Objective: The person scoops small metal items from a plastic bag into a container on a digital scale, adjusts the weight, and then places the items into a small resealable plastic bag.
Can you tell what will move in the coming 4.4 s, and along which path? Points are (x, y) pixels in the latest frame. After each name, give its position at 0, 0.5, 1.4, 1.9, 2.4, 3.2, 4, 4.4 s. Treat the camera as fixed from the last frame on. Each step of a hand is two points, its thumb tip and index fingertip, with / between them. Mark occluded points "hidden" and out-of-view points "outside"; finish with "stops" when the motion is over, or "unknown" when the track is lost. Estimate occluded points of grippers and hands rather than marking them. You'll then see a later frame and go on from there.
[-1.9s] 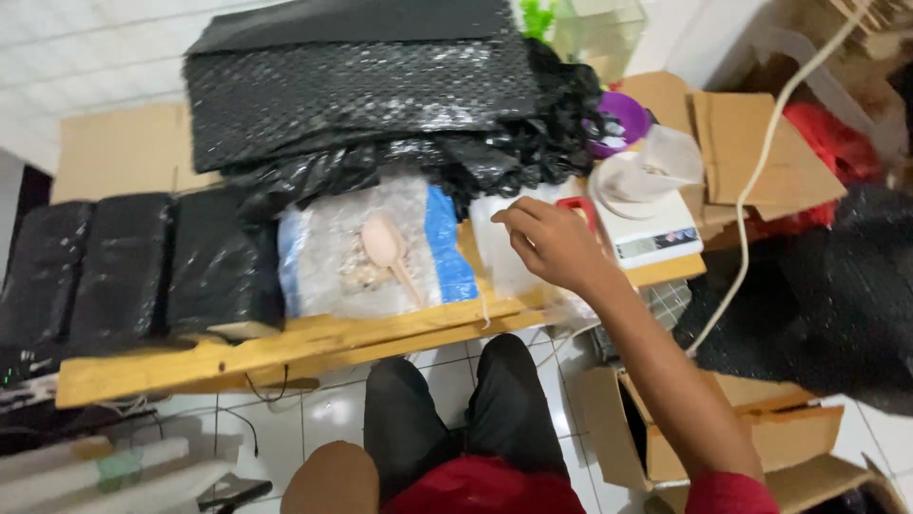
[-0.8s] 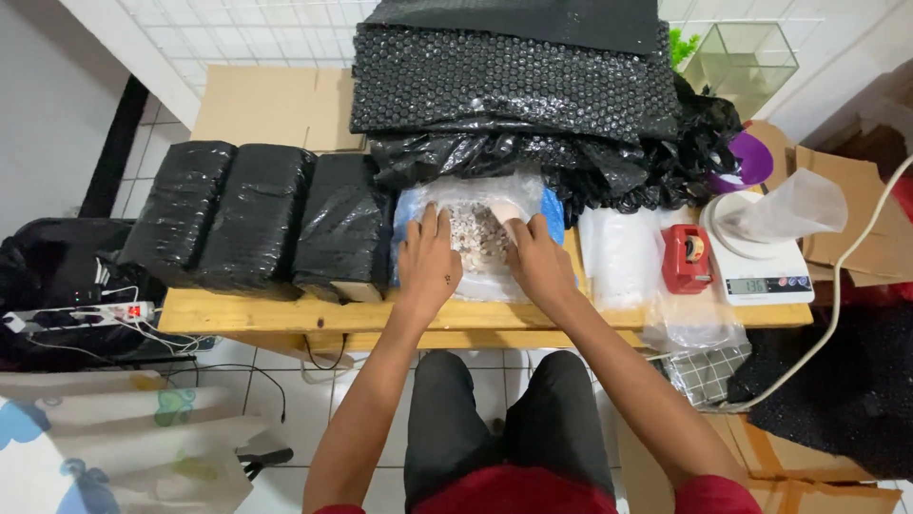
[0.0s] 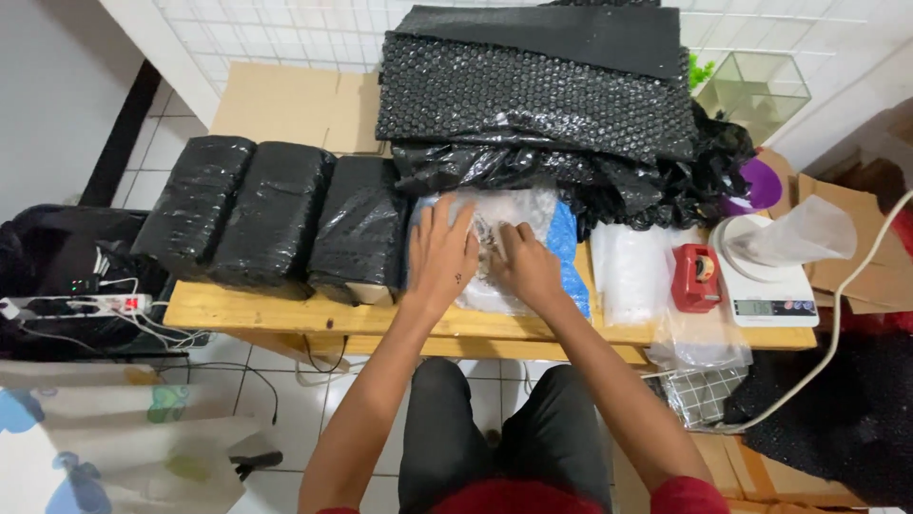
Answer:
pink plastic scoop: (498, 221) (503, 219) (503, 219) (503, 219) (503, 219) (498, 228) (516, 241) (564, 248)
clear and blue plastic bag of small items: (491, 246) (508, 254) (508, 254) (490, 242) (488, 242) (483, 241) (492, 245) (500, 248)
left hand: (470, 236)/(470, 208) (476, 184)/(506, 129) (476, 170)/(505, 113) (476, 254)/(478, 235) (461, 259)/(454, 233) (457, 262)/(456, 223) (461, 259)/(459, 215) (496, 240)/(498, 222)
right hand: (495, 258)/(501, 232) (576, 198)/(588, 152) (585, 175)/(597, 121) (503, 268)/(496, 249) (506, 253)/(504, 240) (500, 242)/(498, 223) (552, 240)/(533, 238) (589, 247)/(570, 246)

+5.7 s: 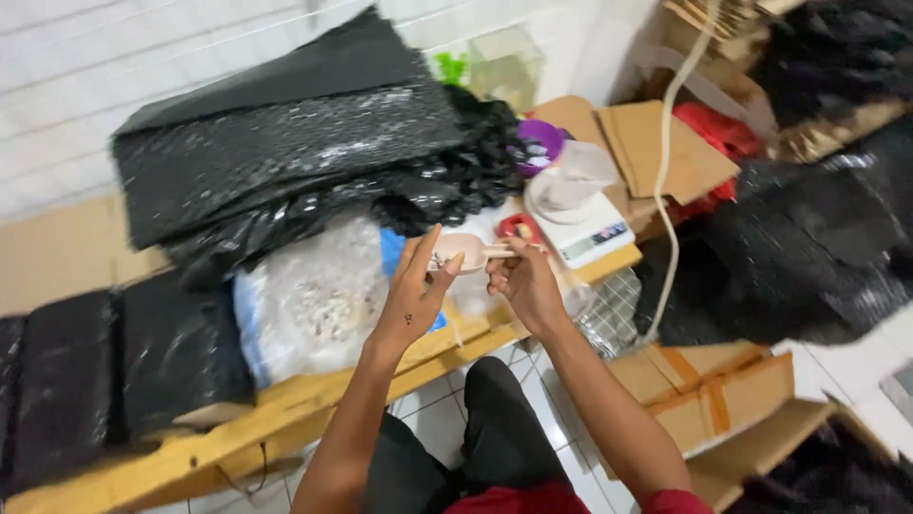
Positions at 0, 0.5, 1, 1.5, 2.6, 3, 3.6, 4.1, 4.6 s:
pink plastic scoop: (469, 253) (633, 231) (701, 196) (655, 153) (640, 136) stops
left hand: (457, 260)/(441, 228) (606, 237)/(588, 200) (573, 179)/(568, 172) (574, 164)/(559, 152) (563, 164)/(565, 152) (566, 168)/(571, 160) (566, 168)/(573, 159) (572, 171)/(578, 162) (592, 168)/(583, 146)
right hand: (510, 240)/(492, 245) (631, 234)/(614, 216) (702, 199)/(681, 191) (655, 151)/(645, 145) (632, 138)/(626, 125) (642, 138)/(636, 125) (641, 139)/(635, 127) (644, 139)/(637, 126) (637, 142)/(632, 127)

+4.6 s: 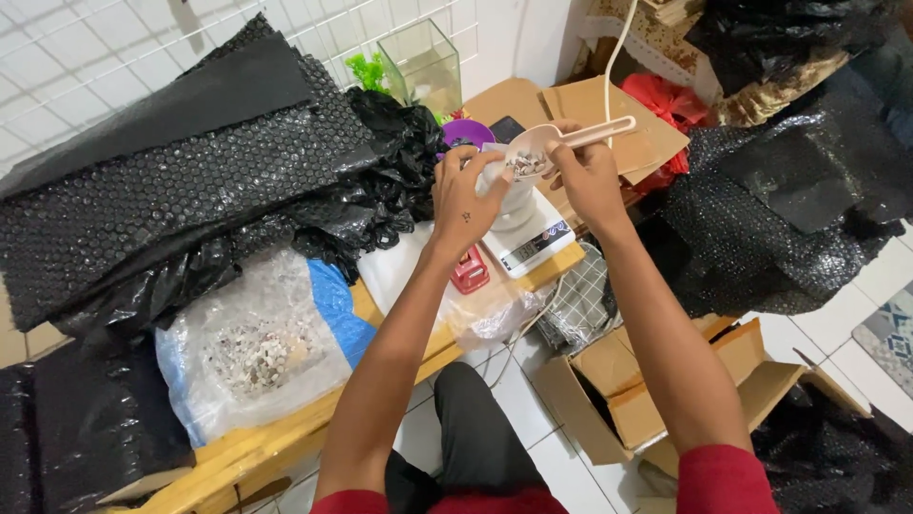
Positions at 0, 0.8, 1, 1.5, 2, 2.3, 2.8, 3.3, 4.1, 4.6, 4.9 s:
left hand: (511, 177)/(501, 153) (539, 205)/(521, 167) (540, 204)/(517, 157) (539, 202)/(523, 156) (535, 204)/(522, 166) (535, 203)/(510, 164) (535, 208)/(520, 169) (524, 190)/(508, 164) (530, 177)/(532, 166) (509, 168)/(514, 159) (534, 177)/(541, 169)

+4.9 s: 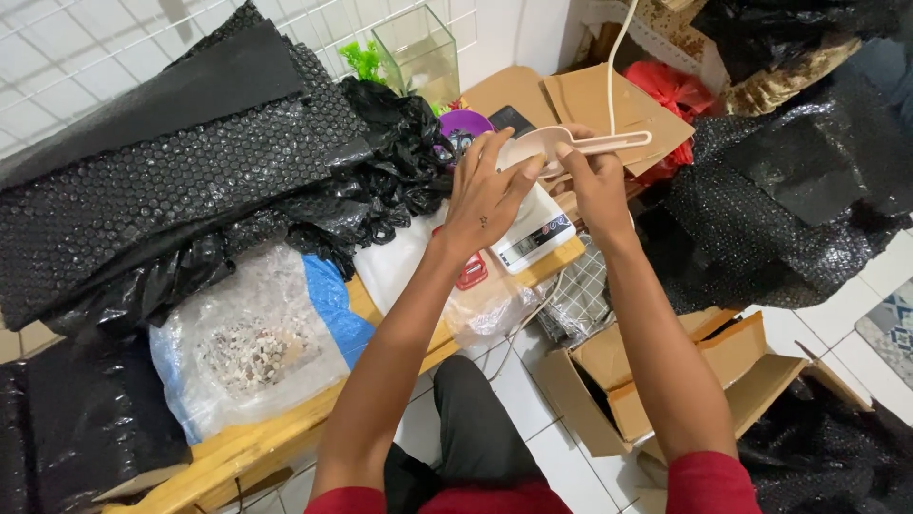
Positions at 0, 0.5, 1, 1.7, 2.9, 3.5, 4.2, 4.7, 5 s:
pink plastic scoop: (551, 148) (553, 149) (553, 149) (553, 149) (557, 152) (569, 152) stops
left hand: (534, 169)/(541, 161) (508, 168)/(506, 153) (521, 171)/(524, 152) (510, 161)/(517, 148) (532, 160)/(527, 164) (528, 152)/(530, 158) (528, 159)/(528, 172) (510, 152)/(511, 157) (503, 146)/(499, 155)
right hand: (562, 144)/(561, 126) (567, 145)/(564, 128) (565, 142)/(562, 126) (564, 144)/(561, 130) (564, 151)/(564, 132) (577, 150)/(578, 131) (584, 155)/(582, 137) stops

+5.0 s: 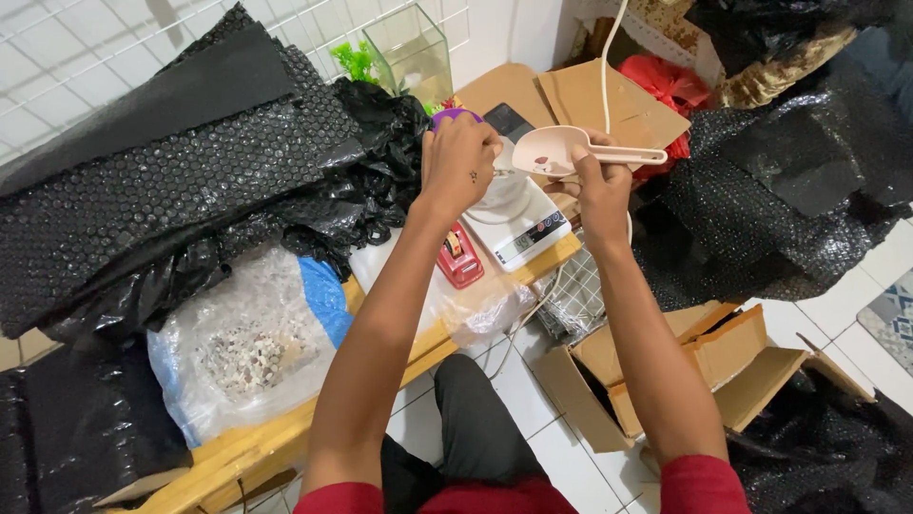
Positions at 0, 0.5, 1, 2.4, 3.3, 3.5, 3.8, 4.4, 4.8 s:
pink plastic scoop: (561, 151) (560, 153) (523, 177) (277, 322) (261, 316) (259, 313) (253, 306) hidden hidden
left hand: (497, 145)/(493, 153) (477, 167)/(480, 170) (440, 222)/(440, 215) (260, 380)/(224, 349) (295, 386)/(270, 356) (300, 384)/(275, 351) (290, 382)/(275, 355) (296, 373)/(288, 348) (279, 386)/(267, 355)
right hand: (579, 150)/(580, 131) (578, 151)/(578, 133) (541, 172)/(539, 159) (298, 326)/(251, 309) (296, 326)/(270, 320) (292, 325)/(269, 322) (296, 326)/(271, 324) (33, 427)/(44, 403) (60, 329)/(52, 320)

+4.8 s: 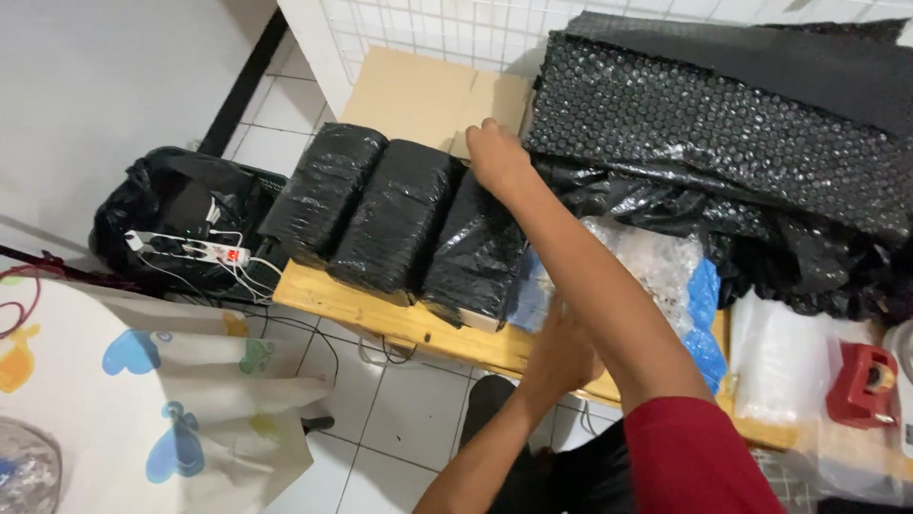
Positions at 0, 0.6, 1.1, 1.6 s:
left hand: (607, 348)/(616, 315) (589, 338)/(596, 313) (587, 336)/(602, 305) (596, 349)/(605, 317)
right hand: (479, 158)/(477, 147) (470, 169)/(479, 136) (485, 165)/(486, 139) (496, 134)/(496, 119)

